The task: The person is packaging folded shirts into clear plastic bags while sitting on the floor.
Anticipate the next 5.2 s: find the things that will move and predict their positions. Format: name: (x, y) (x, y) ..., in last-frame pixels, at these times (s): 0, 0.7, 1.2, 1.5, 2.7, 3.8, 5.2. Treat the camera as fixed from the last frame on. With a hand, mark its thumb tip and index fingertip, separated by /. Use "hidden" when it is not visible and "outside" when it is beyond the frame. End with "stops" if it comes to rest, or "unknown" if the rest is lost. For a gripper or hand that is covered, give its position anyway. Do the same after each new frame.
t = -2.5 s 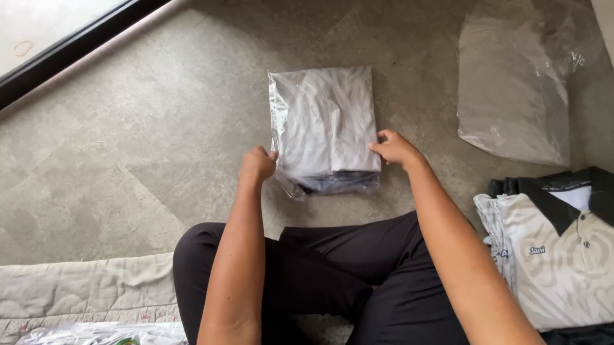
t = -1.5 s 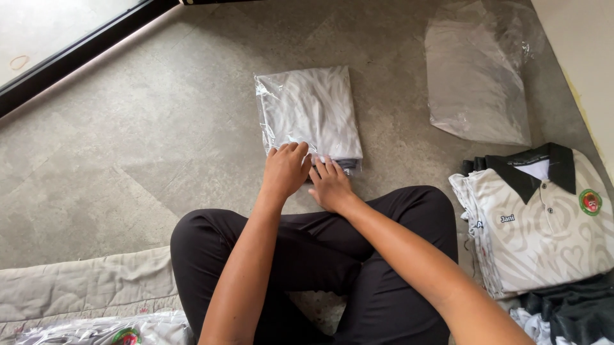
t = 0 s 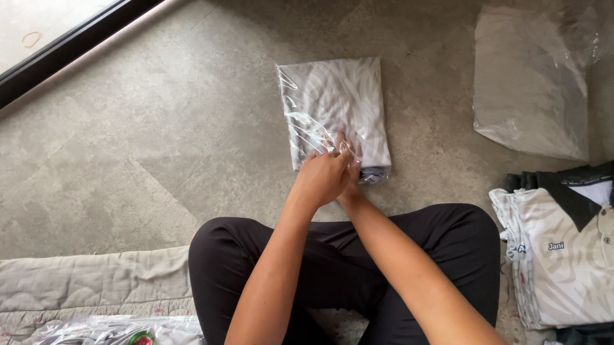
folded polo shirt in clear plastic bag: (335, 119) (329, 118) (329, 125) (332, 122) (334, 125) (335, 132) (330, 130)
left hand: (345, 171)/(344, 165) (341, 173)/(342, 163) (299, 144)/(287, 145) (292, 170)/(278, 168) (304, 189)/(290, 190) (312, 214)/(282, 187) (327, 121)/(303, 101)
right hand: (315, 157)/(325, 131) (311, 158)/(319, 134) (330, 223)/(332, 224) (401, 183)/(406, 178) (384, 171)/(404, 166) (390, 200)/(399, 188) (331, 123)/(334, 96)

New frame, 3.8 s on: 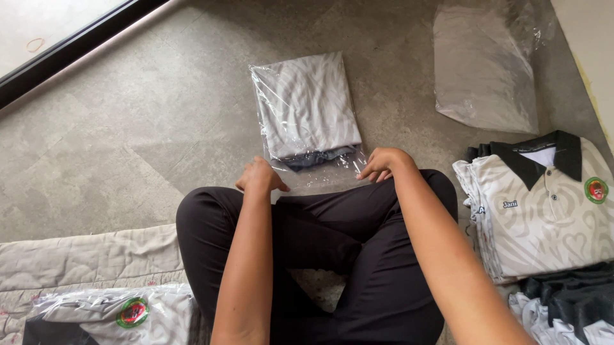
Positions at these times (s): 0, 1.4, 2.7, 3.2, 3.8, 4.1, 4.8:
left hand: (287, 190)/(260, 168) (298, 107)/(276, 91) (295, 76)/(275, 62) (294, 78)/(274, 67) (295, 80)/(276, 70) stops
right hand: (359, 178)/(369, 169) (302, 109)/(303, 86) (299, 88)/(303, 65) (298, 91)/(303, 69) (301, 93)/(305, 71) stops

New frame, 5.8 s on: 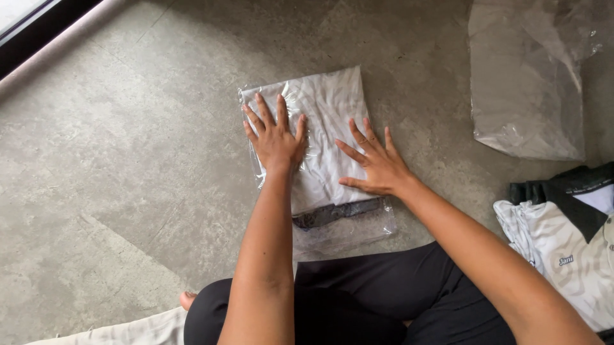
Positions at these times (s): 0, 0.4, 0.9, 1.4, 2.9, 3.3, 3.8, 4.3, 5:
folded polo shirt in clear plastic bag: (313, 153) (312, 155) (312, 157) (299, 141) (297, 133) (301, 134) (302, 136) (301, 139) (299, 132)
left hand: (304, 117)/(278, 98) (302, 120)/(273, 94) (275, 146)/(258, 134) (297, 207)/(300, 201) (306, 186)/(310, 156) (308, 187)/(304, 154) (306, 181)/(291, 145) (310, 187)/(291, 190) (275, 173)/(254, 169)
right hand: (342, 182)/(336, 142) (335, 187)/(331, 149) (335, 188)/(337, 147) (340, 230)/(332, 225) (296, 201)/(294, 186) (309, 218)/(306, 203) (271, 225)/(272, 206) (295, 243)/(295, 220) (351, 165)/(353, 160)

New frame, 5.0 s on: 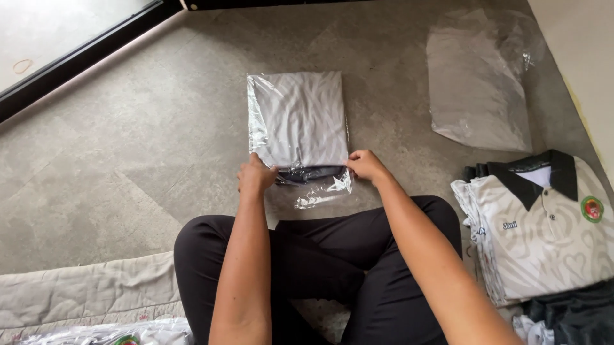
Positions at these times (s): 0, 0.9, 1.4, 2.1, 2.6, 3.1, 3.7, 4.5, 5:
folded polo shirt in clear plastic bag: (298, 132) (307, 125) (304, 127) (305, 126) (305, 123) (307, 123) (307, 121) (306, 126) (307, 126)
left hand: (276, 165)/(258, 163) (261, 174)/(259, 175) (276, 172)/(265, 169) (303, 204)/(303, 188) (297, 174)/(295, 170) (297, 167)/(293, 168) (298, 164)/(296, 167) (273, 189)/(267, 181) (258, 177)/(262, 176)
right hand: (345, 163)/(348, 160) (365, 170)/(363, 170) (364, 162)/(364, 161) (327, 204)/(326, 184) (339, 178)/(335, 174) (366, 168)/(364, 163) (317, 195)/(314, 185) (319, 193)/(316, 174) (329, 181)/(330, 167)

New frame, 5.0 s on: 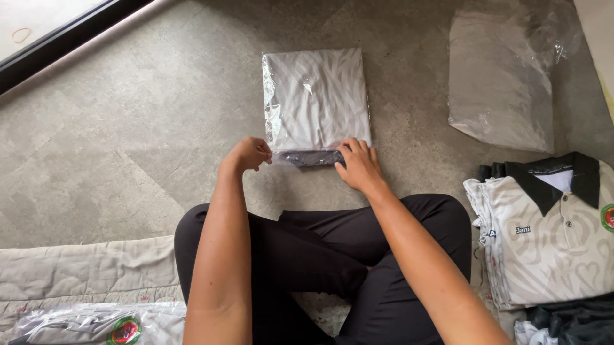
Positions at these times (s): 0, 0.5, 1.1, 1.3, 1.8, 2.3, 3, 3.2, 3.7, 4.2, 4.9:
left hand: (265, 158)/(268, 157) (261, 153)/(259, 154) (300, 161)/(305, 153) (299, 159)/(300, 149) (296, 166)/(294, 149) (293, 163)/(290, 147) (294, 153)/(277, 143) (286, 159)/(275, 145) (284, 127)/(274, 127) (277, 111)/(267, 122) (275, 102)/(273, 115)
right hand: (337, 167)/(339, 151) (353, 159)/(359, 142) (352, 163)/(360, 142) (350, 158)/(362, 137) (347, 158)/(352, 148) (354, 167)/(359, 148) (356, 145)/(364, 141) (356, 140)/(365, 139) (363, 124)/(374, 133) (352, 134)/(360, 138) (360, 126)/(367, 122)

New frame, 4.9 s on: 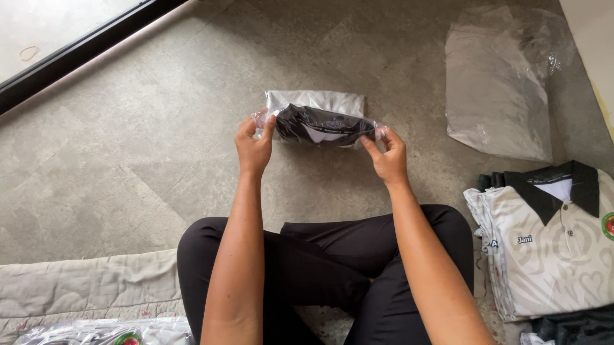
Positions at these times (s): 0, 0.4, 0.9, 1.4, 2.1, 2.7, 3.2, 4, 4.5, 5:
folded polo shirt in clear plastic bag: (318, 119) (333, 135) (331, 136) (334, 175) (330, 163) (328, 161) (330, 161) (330, 159) stops
left hand: (275, 117)/(273, 129) (300, 142)/(288, 137) (293, 140)/(282, 136) (290, 146)/(287, 146) (292, 123)/(281, 124) (317, 164)/(301, 138) (329, 158)/(308, 136) (325, 143)/(306, 119) stops
right hand: (359, 138)/(366, 135) (372, 126)/(379, 137) (371, 143)/(377, 132) (382, 143)/(382, 146) (379, 124)/(376, 125) (342, 155)/(353, 130) (339, 154)/(350, 135) (330, 147)/(343, 120) stops

